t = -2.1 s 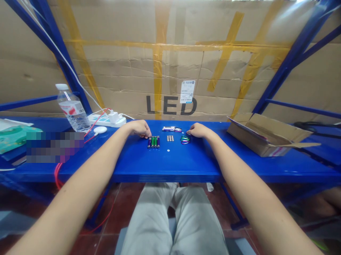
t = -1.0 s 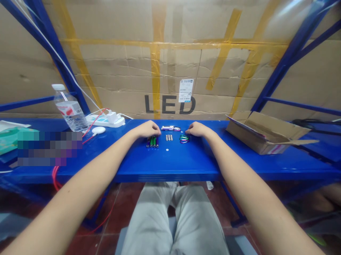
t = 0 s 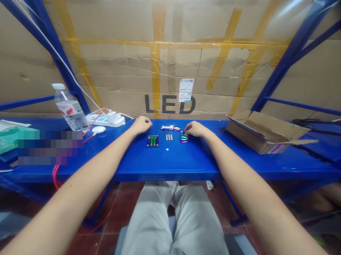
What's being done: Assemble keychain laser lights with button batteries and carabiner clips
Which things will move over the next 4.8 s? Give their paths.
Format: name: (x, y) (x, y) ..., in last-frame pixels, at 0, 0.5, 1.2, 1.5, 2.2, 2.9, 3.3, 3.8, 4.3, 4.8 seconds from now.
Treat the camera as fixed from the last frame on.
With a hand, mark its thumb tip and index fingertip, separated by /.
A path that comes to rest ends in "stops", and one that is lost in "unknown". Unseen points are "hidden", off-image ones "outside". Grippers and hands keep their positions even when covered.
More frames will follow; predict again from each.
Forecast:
purple laser light barrel: (167, 129) (167, 129) (168, 129) (169, 129) (171, 123) (171, 126) (168, 128) (163, 122) (163, 125) (163, 128)
purple carabiner clip with chain: hidden hidden hidden (178, 128) (179, 123) (178, 126) (176, 126) (182, 121) stops
left hand: (151, 125)/(152, 127) (151, 125)/(152, 127) (164, 131)/(166, 131) (166, 131)/(167, 131) (174, 123)/(175, 123) (171, 124)/(169, 129) (170, 128)/(170, 130) (169, 125)/(169, 128) (162, 129)/(165, 133) (160, 127)/(165, 130)
right hand: (187, 134)/(184, 133) (185, 133)/(183, 133) (186, 126)/(184, 127) (182, 127)/(179, 128) (175, 126)/(178, 128) (174, 128)/(174, 130) (174, 127)/(171, 128) (178, 122)/(177, 126) (178, 124)/(181, 128) (179, 124)/(180, 129)

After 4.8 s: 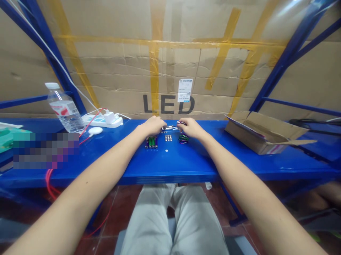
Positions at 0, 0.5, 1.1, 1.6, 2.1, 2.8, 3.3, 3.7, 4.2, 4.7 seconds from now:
purple laser light barrel: (161, 129) (161, 131) (163, 132) (163, 132) (147, 118) (140, 143) (142, 144) stops
purple carabiner clip with chain: (182, 123) (173, 128) (176, 127) (177, 127) (182, 121) (186, 121) (185, 121) (185, 122) (184, 122) (176, 124)
left hand: (159, 128)/(164, 130) (155, 130)/(164, 132) (157, 131)/(168, 134) (158, 131)/(168, 135) (146, 123)/(150, 122) (141, 140)/(144, 141) (144, 141)/(147, 141) (144, 142)/(148, 140) (145, 130)/(147, 130) (170, 125)/(173, 126)
right hand: (178, 124)/(180, 129) (172, 129)/(171, 132) (174, 128)/(174, 132) (174, 128)/(174, 132) (180, 121)/(179, 126) (184, 121)/(183, 124) (184, 121)/(183, 126) (184, 121)/(183, 126) (182, 122)/(182, 126) (171, 127)/(175, 127)

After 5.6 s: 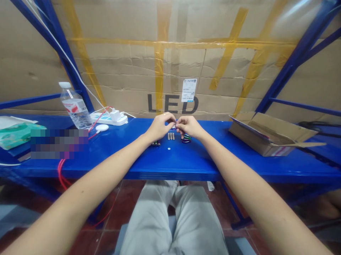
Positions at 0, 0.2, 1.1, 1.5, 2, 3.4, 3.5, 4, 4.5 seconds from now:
purple carabiner clip with chain: (178, 124) (182, 121) (194, 130) (193, 131) (192, 132) (190, 134) stops
left hand: (173, 123)/(176, 123) (159, 115)/(163, 113) (148, 134)/(149, 135) (149, 135)/(150, 136) (147, 135)/(149, 136) (168, 127)/(170, 128) (168, 127)/(169, 128) (164, 129)/(167, 129) (169, 129)/(169, 129)
right hand: (172, 126)/(177, 126) (177, 123)/(178, 122) (193, 131)/(196, 132) (193, 132)/(194, 133) (192, 132)/(192, 133) (191, 132)/(190, 134) (191, 132)/(190, 134) (191, 132)/(188, 133) (189, 126)/(187, 126)

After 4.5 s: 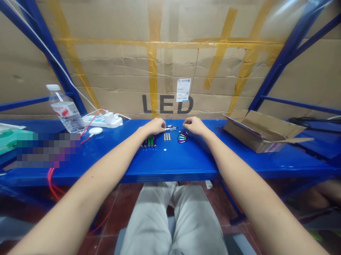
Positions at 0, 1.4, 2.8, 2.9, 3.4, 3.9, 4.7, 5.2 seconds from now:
silver laser light barrel: (167, 127) (167, 127) (165, 128) (164, 128) (161, 130) (163, 130) (163, 129) (151, 133)
silver carabiner clip with chain: (174, 128) (174, 123) (180, 122) (180, 122) (173, 123) (174, 124) (175, 124) (180, 121)
left hand: (165, 129)/(165, 130) (169, 124)/(168, 129) (161, 131)/(166, 130) (160, 131)/(164, 130) (157, 127)/(165, 129) (158, 130)/(167, 132) (159, 128)/(167, 129) (136, 135)/(134, 134)
right hand: (184, 126)/(182, 126) (172, 124)/(171, 127) (178, 121)/(179, 124) (178, 122)/(179, 124) (171, 123)/(173, 127) (172, 124)/(174, 128) (173, 123)/(174, 127) (178, 120)/(179, 123)

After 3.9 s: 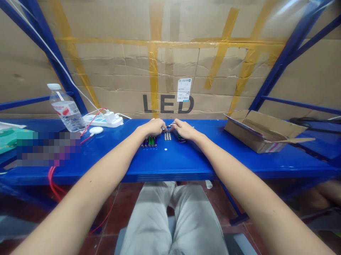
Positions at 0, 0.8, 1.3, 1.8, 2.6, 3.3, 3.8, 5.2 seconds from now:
silver laser light barrel: (164, 130) (163, 129) (152, 133) (139, 137) (140, 141) hidden hidden (140, 142)
silver carabiner clip with chain: (175, 124) (175, 124) (180, 120) (182, 120) (181, 121) (174, 122) (174, 120) (191, 123)
left hand: (159, 129)/(167, 131) (160, 128)/(167, 128) (137, 135)/(134, 134) (140, 140)/(142, 138) (140, 141)/(143, 140) (170, 124)/(169, 122) (170, 121)/(167, 118) (138, 132)/(138, 131)
right hand: (173, 124)/(175, 128) (174, 122)/(174, 126) (178, 120)/(180, 123) (180, 120)/(181, 123) (179, 120)/(181, 124) (169, 122)/(173, 126) (172, 120)/(175, 117) (191, 124)/(190, 125)

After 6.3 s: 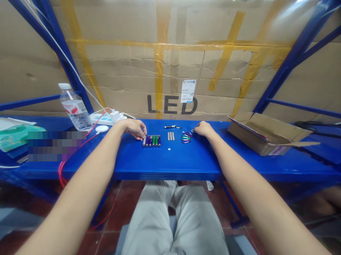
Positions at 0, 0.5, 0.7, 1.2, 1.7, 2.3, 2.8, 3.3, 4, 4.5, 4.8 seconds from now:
black laser light barrel: (169, 127) (169, 127) (169, 127) (169, 127) (172, 126) (171, 126) (172, 119) (175, 121) (170, 124) (168, 125) (165, 120)
dark carabiner clip with end cap: (178, 127) (178, 127) (178, 127) (178, 127) (178, 127) (178, 127) (176, 122) (180, 121) (177, 121) (177, 122) (184, 120)
left hand: (145, 140)/(146, 136) (146, 139)/(147, 136) (145, 139)/(147, 136) (146, 125)/(147, 125) (167, 125)/(171, 125) (169, 128)/(171, 123) (169, 122)/(173, 121) (176, 122)/(176, 122) (173, 123)/(171, 125) (173, 125)/(171, 126) (168, 125)/(167, 127)
right hand: (195, 131)/(195, 131) (195, 130)/(195, 130) (195, 130)/(195, 131) (195, 131)/(193, 130) (194, 133)/(192, 133) (194, 133)/(193, 133) (182, 123)/(181, 119) (176, 123)/(179, 125) (176, 121)/(175, 125) (177, 121)/(174, 124) (183, 120)/(181, 122)

